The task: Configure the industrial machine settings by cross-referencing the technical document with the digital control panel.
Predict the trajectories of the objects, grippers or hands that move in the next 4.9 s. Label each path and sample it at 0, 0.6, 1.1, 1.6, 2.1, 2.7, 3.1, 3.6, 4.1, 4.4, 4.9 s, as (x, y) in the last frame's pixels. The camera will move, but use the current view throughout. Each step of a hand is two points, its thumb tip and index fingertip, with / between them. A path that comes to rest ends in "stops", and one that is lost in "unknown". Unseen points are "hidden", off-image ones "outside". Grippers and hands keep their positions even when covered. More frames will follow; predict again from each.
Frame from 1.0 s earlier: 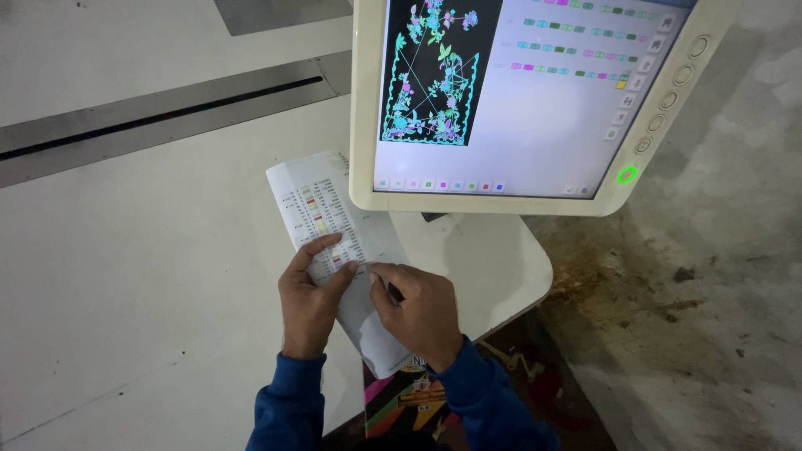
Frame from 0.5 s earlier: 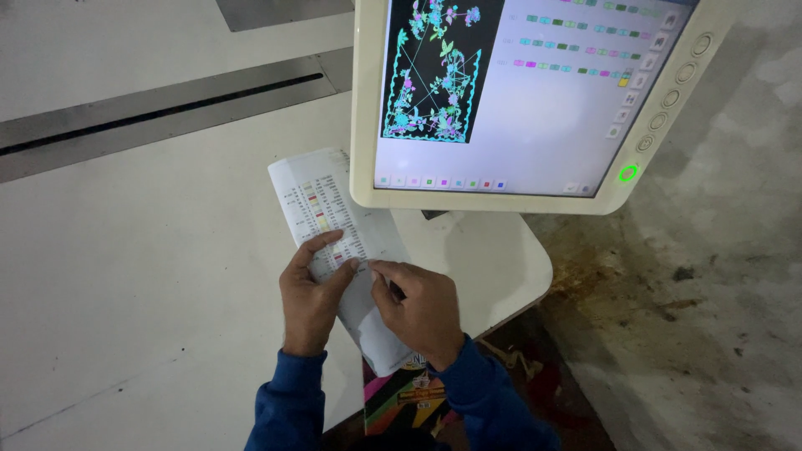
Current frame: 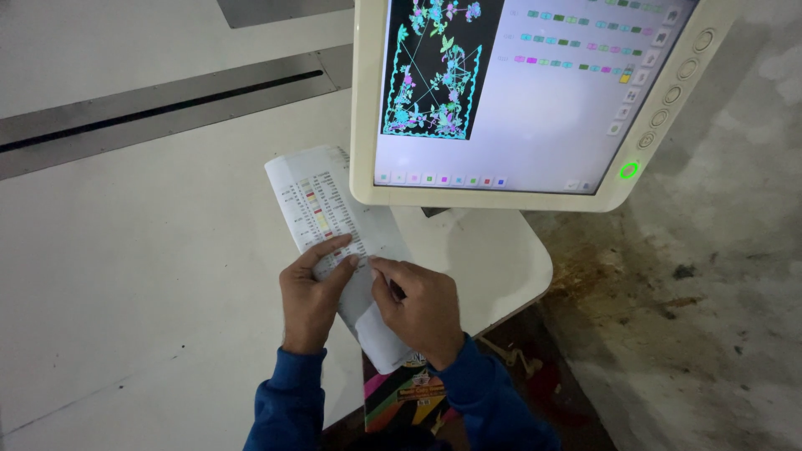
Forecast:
left hand: (357, 256)/(350, 234) (337, 257)/(348, 234) (343, 258)/(344, 233) (345, 256)/(348, 234) (344, 256)/(343, 232) (343, 258)/(341, 231) (341, 259)/(341, 233) (339, 258)/(341, 231) (333, 261)/(339, 228) (334, 262)/(339, 225) (342, 267)/(340, 226)
right hand: (378, 271)/(370, 263) (364, 284)/(357, 273) (399, 238)/(399, 202) (392, 222)/(383, 181) (372, 283)/(364, 271) (371, 278)/(364, 262) (406, 232)/(402, 196) (390, 255)/(380, 228) (372, 284)/(361, 269) stops

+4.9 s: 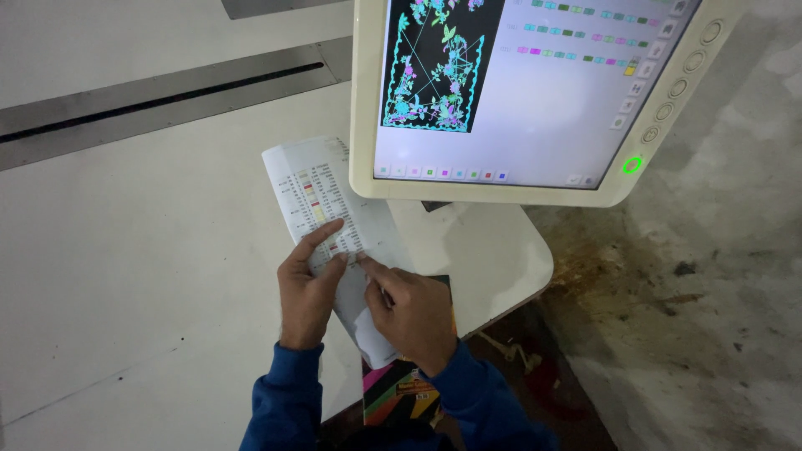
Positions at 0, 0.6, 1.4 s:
right hand: (370, 276)/(360, 261) (372, 276)/(361, 254) (430, 213)/(437, 183)

